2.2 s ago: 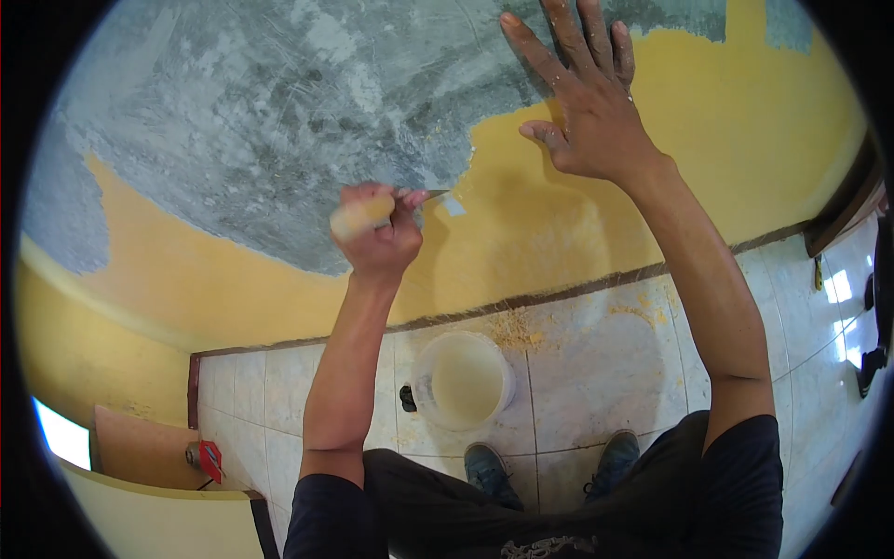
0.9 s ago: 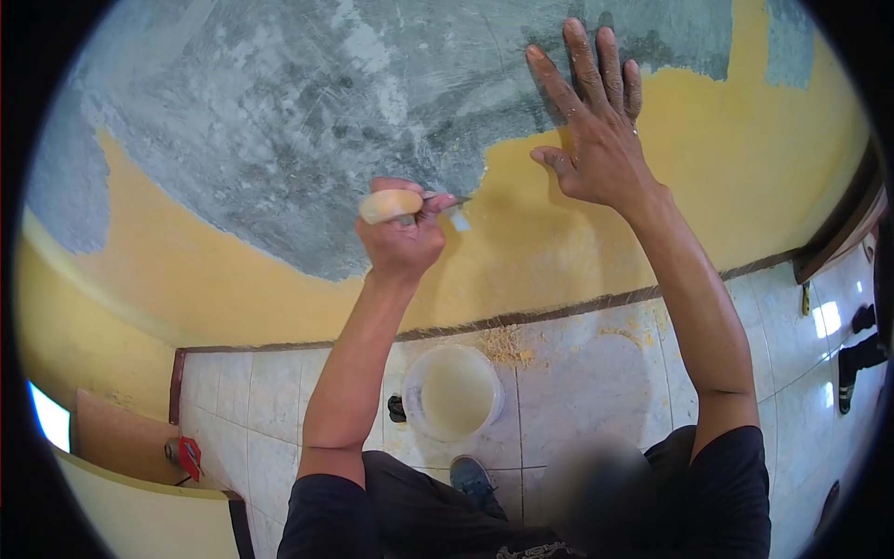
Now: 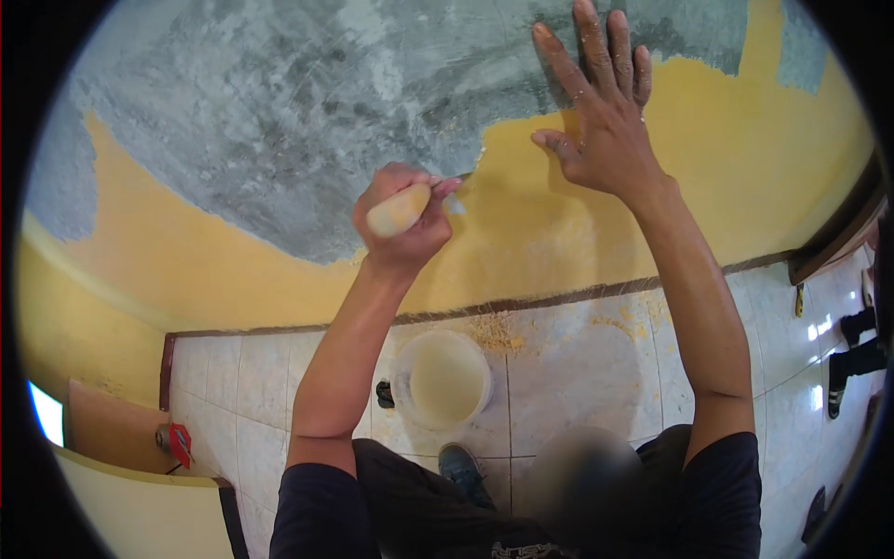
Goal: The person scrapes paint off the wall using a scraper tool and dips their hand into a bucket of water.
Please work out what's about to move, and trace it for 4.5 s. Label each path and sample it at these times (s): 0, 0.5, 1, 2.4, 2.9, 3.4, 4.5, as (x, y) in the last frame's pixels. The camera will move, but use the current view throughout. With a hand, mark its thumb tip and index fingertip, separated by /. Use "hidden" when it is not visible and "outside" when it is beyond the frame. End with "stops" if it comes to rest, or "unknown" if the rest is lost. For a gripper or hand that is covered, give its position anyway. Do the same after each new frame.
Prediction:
paint scraper with wooden handle: (415, 198) (386, 180) (424, 202) (419, 192) (410, 193) (402, 188) (416, 208)
left hand: (446, 177)/(431, 188) (429, 157)/(401, 179) (435, 185)/(430, 189) (436, 177)/(430, 177) (438, 174)/(425, 177) (431, 176)/(413, 188) (432, 187)/(417, 189)

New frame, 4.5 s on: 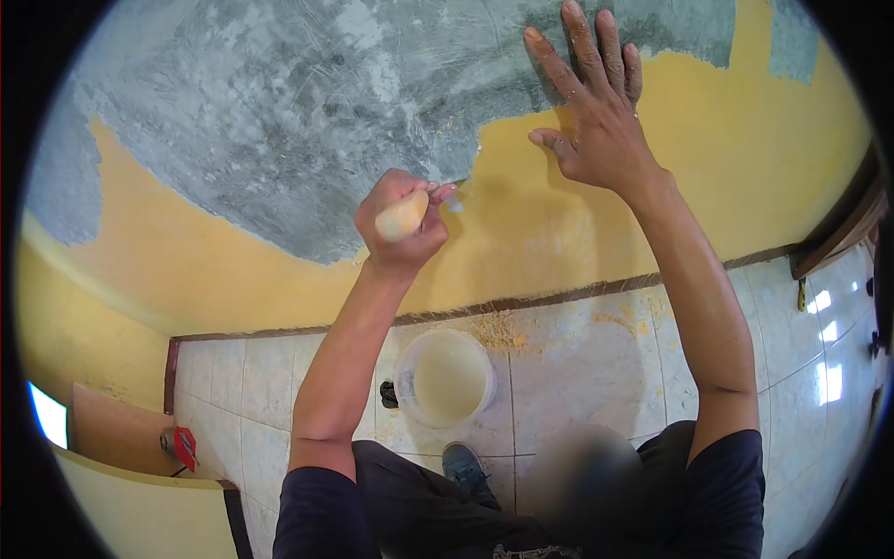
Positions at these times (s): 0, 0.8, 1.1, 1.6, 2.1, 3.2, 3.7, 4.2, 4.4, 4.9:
paint scraper with wooden handle: (415, 205) (408, 208) (430, 204) (407, 200) (409, 194) (385, 206) (399, 201) (409, 212) (419, 207) (403, 209)
left hand: (431, 185)/(416, 186) (436, 177)/(420, 183) (440, 193)/(437, 193) (432, 185)/(415, 183) (426, 188)/(415, 184) (417, 176)/(408, 184) (428, 182)/(408, 188) (433, 189)/(420, 197) (436, 188)/(418, 191) (423, 192)/(414, 194)

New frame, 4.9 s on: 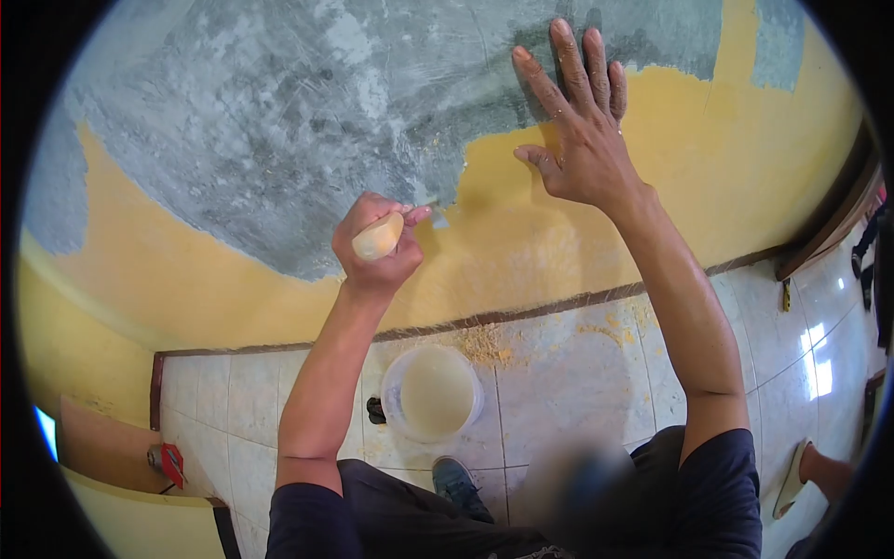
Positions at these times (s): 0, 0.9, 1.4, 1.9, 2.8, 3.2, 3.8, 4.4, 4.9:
paint scraper with wooden handle: (390, 226) (393, 219) (402, 207) (398, 197) (416, 202) (406, 202) (415, 194) (410, 209) (410, 207)
left hand: (409, 209)/(400, 211) (406, 203)/(405, 202) (426, 198)/(411, 196) (424, 188)/(408, 182) (438, 187)/(425, 195) (421, 188)/(407, 187) (442, 193)/(425, 197) (442, 192)/(421, 199) (436, 195)/(417, 191)

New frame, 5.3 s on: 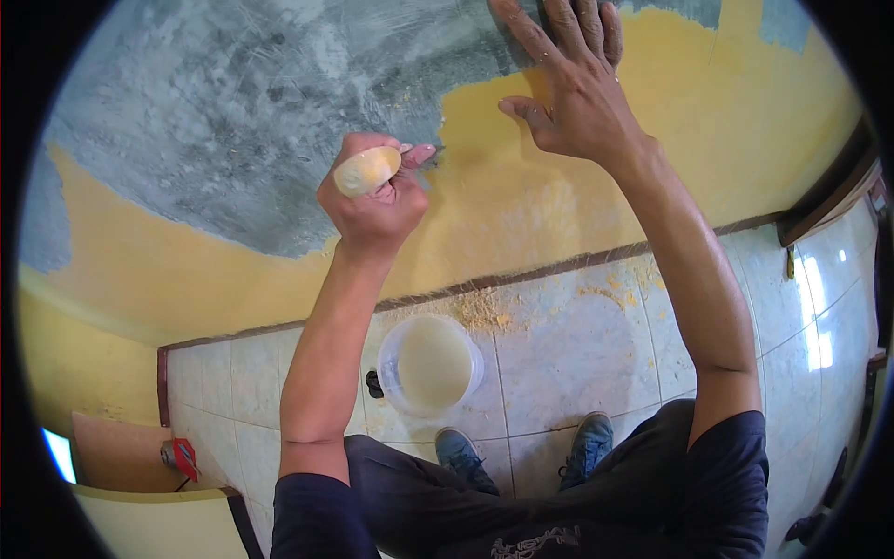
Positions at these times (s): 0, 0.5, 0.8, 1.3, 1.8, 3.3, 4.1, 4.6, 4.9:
paint scraper with wooden handle: (386, 162) (373, 173) (395, 183) (363, 180) (396, 154) (537, 55) (540, 76) (538, 65) (541, 62)
left hand: (402, 150)/(401, 149) (392, 160)/(385, 161) (402, 170)/(393, 167) (392, 167)/(371, 163) (420, 152)/(409, 146) (285, 92)/(272, 96) (301, 106)/(285, 95) (303, 97)/(277, 90) (309, 96)/(276, 88)
right hand: (519, 97)/outside (516, 95)/outside (515, 97)/outside (519, 98)/outside (494, 108)/(476, 5) (467, 82)/(487, 79) (482, 92)/(482, 90) (481, 80)/(478, 76) (484, 72)/(480, 69)

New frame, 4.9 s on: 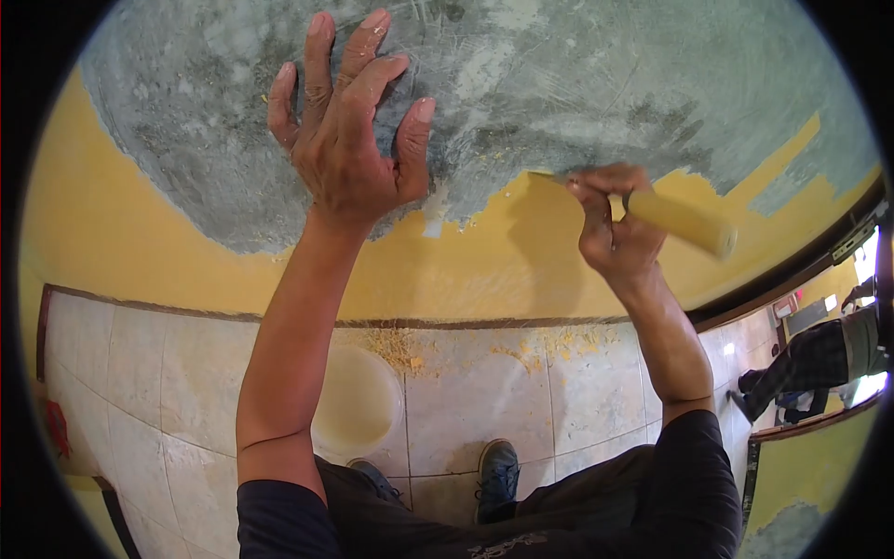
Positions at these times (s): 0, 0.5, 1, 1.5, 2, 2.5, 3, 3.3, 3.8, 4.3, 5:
paint scraper with wooden handle: (641, 205) (623, 204) (619, 211) (642, 207) (614, 223) (606, 219) (602, 230) (588, 237) (573, 230) (609, 225) (582, 239)
left hand: (425, 98)/(397, 61) (460, 102)/(432, 33) stops
right hand: (584, 178)/(590, 179) (574, 186)/(579, 187) (564, 190)/(572, 190) (564, 185)/(571, 190) (564, 190)/(570, 197) (563, 190)/(565, 192) (563, 192)/(574, 195) (548, 208)/(550, 212) (530, 216)/(539, 222) (544, 202)/(554, 206) (531, 212)/(538, 216)

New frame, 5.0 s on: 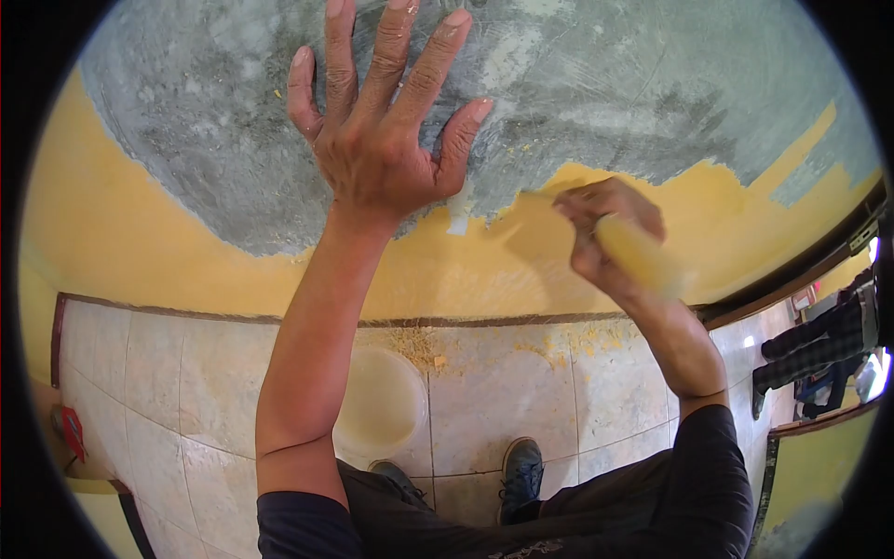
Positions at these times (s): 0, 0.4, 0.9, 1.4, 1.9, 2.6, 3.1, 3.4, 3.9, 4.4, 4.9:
paint scraper with wooden handle: (613, 233) (631, 230) (613, 236) (599, 242) (622, 232) (587, 234) (666, 211) (689, 190) (707, 188) (660, 208) (640, 219)
right hand: (560, 206)/(569, 210) (564, 201)/(581, 205) (575, 211)/(581, 216) (560, 211)/(571, 219) (554, 217)/(570, 222) (553, 213)/(566, 217) (618, 176)/(623, 180) (623, 178)/(617, 181) (630, 170)/(646, 174) (612, 187)/(620, 191) (599, 194)/(604, 200)

